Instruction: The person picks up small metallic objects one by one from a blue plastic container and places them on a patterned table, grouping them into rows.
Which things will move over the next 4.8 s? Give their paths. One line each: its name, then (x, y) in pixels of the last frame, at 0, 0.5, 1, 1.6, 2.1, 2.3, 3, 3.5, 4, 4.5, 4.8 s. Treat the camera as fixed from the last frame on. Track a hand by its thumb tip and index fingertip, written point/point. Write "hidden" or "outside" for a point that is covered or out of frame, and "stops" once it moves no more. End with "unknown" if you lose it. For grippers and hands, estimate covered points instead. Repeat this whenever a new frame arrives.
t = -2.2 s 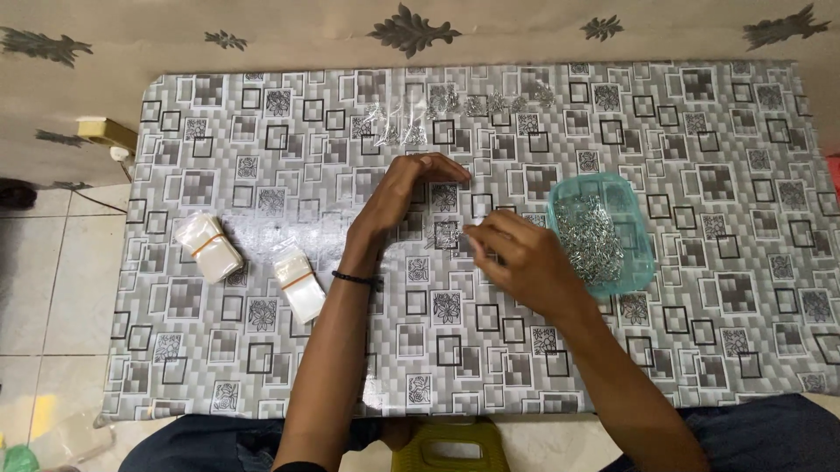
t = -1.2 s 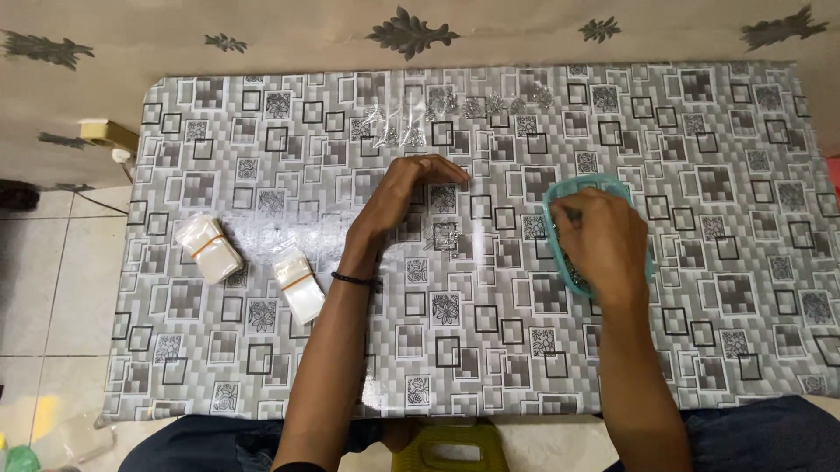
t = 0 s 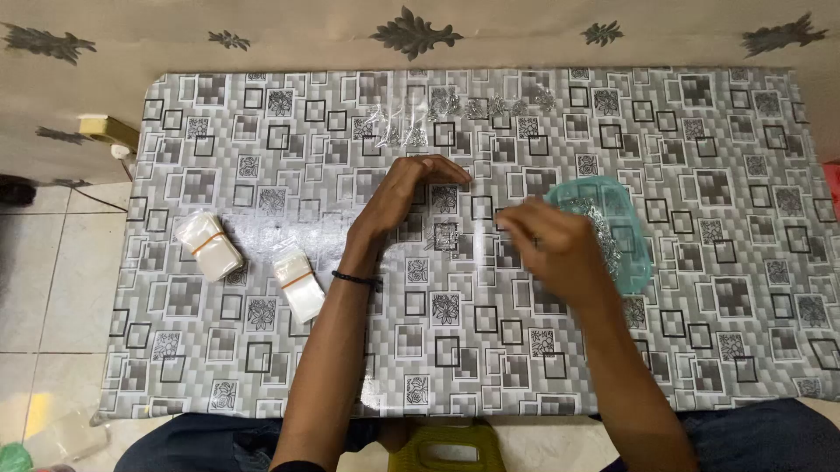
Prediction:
right hand: (508, 222)/(503, 219) (512, 216)/(504, 218) (558, 225)/(552, 219) (567, 223)/(570, 209) (576, 217)/(570, 209) (574, 221)/(564, 215) (549, 198)/(553, 202) (484, 233)/(476, 231) (516, 213)/(516, 209) (557, 224)/(551, 220) (559, 223)/(561, 218)

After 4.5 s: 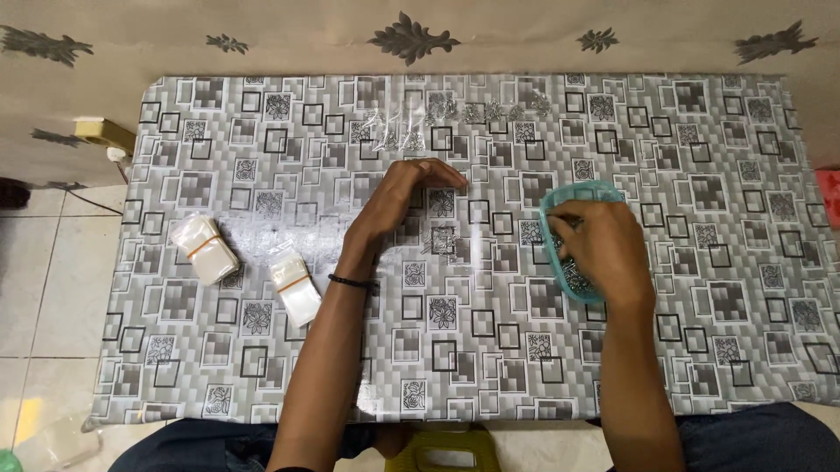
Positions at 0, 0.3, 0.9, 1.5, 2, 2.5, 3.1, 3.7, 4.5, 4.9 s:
small clear plastic bag: hidden hidden hidden (441, 194) (434, 205) (425, 203) (435, 191) (457, 165) (459, 170) (463, 179)
left hand: (430, 166)/(467, 188) (428, 166)/(465, 187) (427, 167)/(466, 188) (427, 164)/(462, 189) (401, 152)/(436, 181) (401, 149)/(433, 175) (403, 153)/(439, 176) (436, 155)/(442, 126) (444, 160)/(463, 146) (457, 175)/(464, 159)
right hand: (554, 228)/(548, 223) (556, 226)/(558, 222) (574, 218)/(575, 219) (487, 236)/(488, 235) (448, 248)/(449, 250) (467, 213)/(457, 195) (438, 223)/(430, 204) (472, 196)/(477, 167) (474, 191)/(497, 144) (475, 180)/(482, 165)

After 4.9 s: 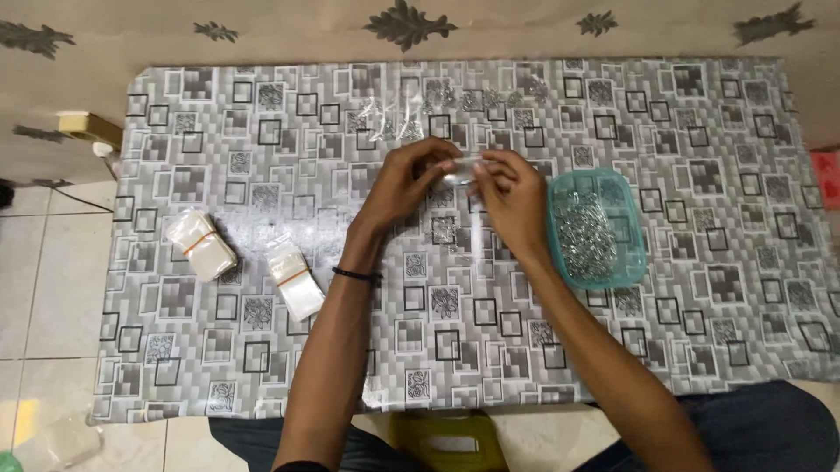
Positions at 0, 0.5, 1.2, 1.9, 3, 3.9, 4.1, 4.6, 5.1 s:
small clear plastic bag: (462, 170) (449, 185) (450, 170) (422, 141) (422, 149) (425, 145) (434, 158) (448, 186) (440, 166)
left hand: (456, 166)/(464, 150) (444, 187)/(452, 165) (451, 182)/(459, 158) (419, 148)/(423, 141) (418, 150)/(423, 144) (423, 153)/(427, 147) (428, 163)/(434, 158) (439, 200)/(449, 194) (439, 173)/(442, 151)
right hand: (474, 170)/(481, 155) (462, 174)/(459, 176) (456, 169)/(460, 187) (460, 277)/(439, 222) (432, 260)/(425, 229) (447, 245)/(435, 229) (450, 244)/(445, 239) (447, 240)/(447, 236) (440, 243)/(442, 245)

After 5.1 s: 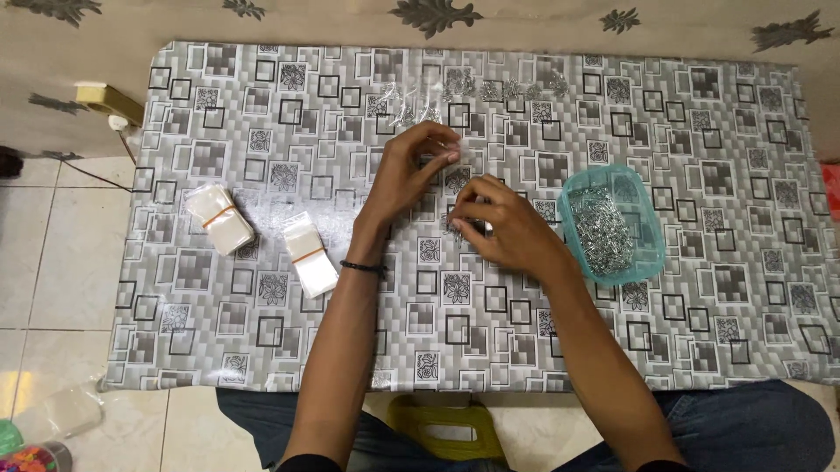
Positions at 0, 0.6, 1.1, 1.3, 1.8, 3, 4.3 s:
small clear plastic bag: (463, 149) (474, 159) (482, 162) (479, 163) (475, 153) (460, 141) (467, 142)
left hand: (462, 157)/(466, 134) (465, 157)/(473, 151) (476, 171)/(486, 150) (478, 168)/(484, 151) (469, 157)/(474, 149) (456, 143)/(461, 136) (456, 143)/(462, 138)
right hand: (458, 226)/(460, 227) (480, 178)/(483, 181) (490, 153)/(485, 166) (487, 151)/(485, 176) (476, 160)/(478, 161) (467, 233)/(457, 218) (461, 236)/(441, 208)

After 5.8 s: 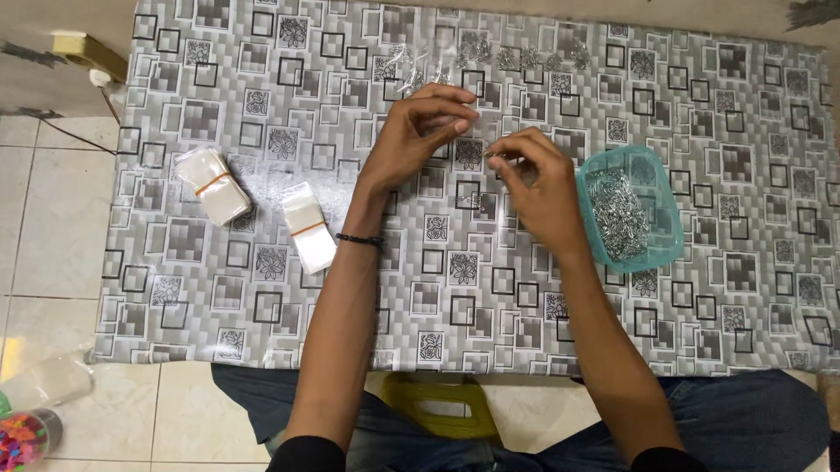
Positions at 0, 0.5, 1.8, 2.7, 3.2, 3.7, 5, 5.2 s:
small clear plastic bag: (479, 121) (484, 135) (484, 142) (492, 140) (488, 127) (476, 104) stops
pinch of small silver metal pieces: (487, 153) (498, 144) (495, 150) (501, 143) hidden hidden hidden hidden
left hand: (470, 125)/(478, 115) (475, 134)/(482, 126) (481, 142)/(490, 131) (484, 140)/(493, 131) (478, 126)/(487, 119) (464, 110)/(470, 107) stops
right hand: (491, 162)/(490, 152) (503, 148)/(501, 140) (499, 147)/(504, 148) (507, 137)/(512, 138) (527, 135)/(513, 135) (481, 200)/(482, 195) (477, 218)/(451, 182) (485, 215)/(456, 183)

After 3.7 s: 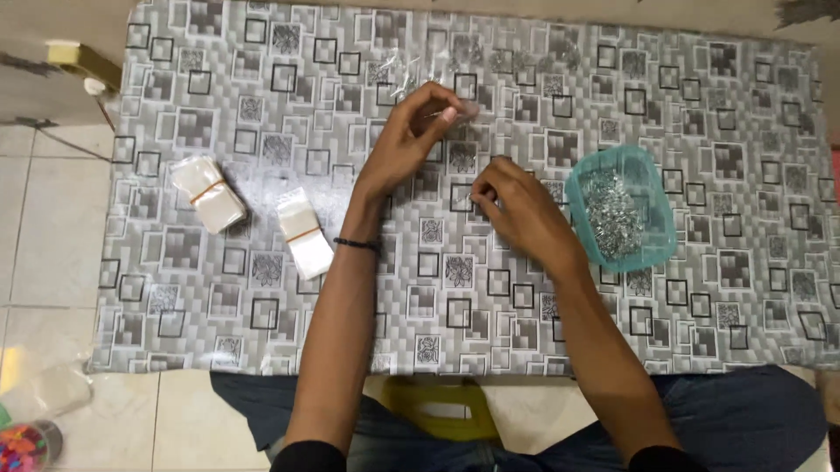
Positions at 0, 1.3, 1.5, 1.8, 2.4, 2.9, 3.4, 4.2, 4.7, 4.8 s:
small clear plastic bag: (467, 110) (466, 116) (465, 116) (466, 114) (464, 115) (464, 117) (470, 122) (479, 139) stops
left hand: (456, 116)/(462, 113) (456, 117)/(463, 115) (456, 116)/(464, 115) (458, 117)/(465, 115) (455, 117)/(462, 115) (455, 118)/(462, 117) (460, 128)/(465, 123) (470, 140)/(479, 130) stops
right hand: (476, 204)/(478, 199) (473, 222)/(446, 187) (480, 219)/(451, 188) (425, 272)/(415, 199) (469, 224)/(442, 190) (455, 210)/(450, 201) (485, 154)/(486, 154) (494, 140)/(501, 138) (500, 143)/(491, 137) (501, 138)/(497, 133)

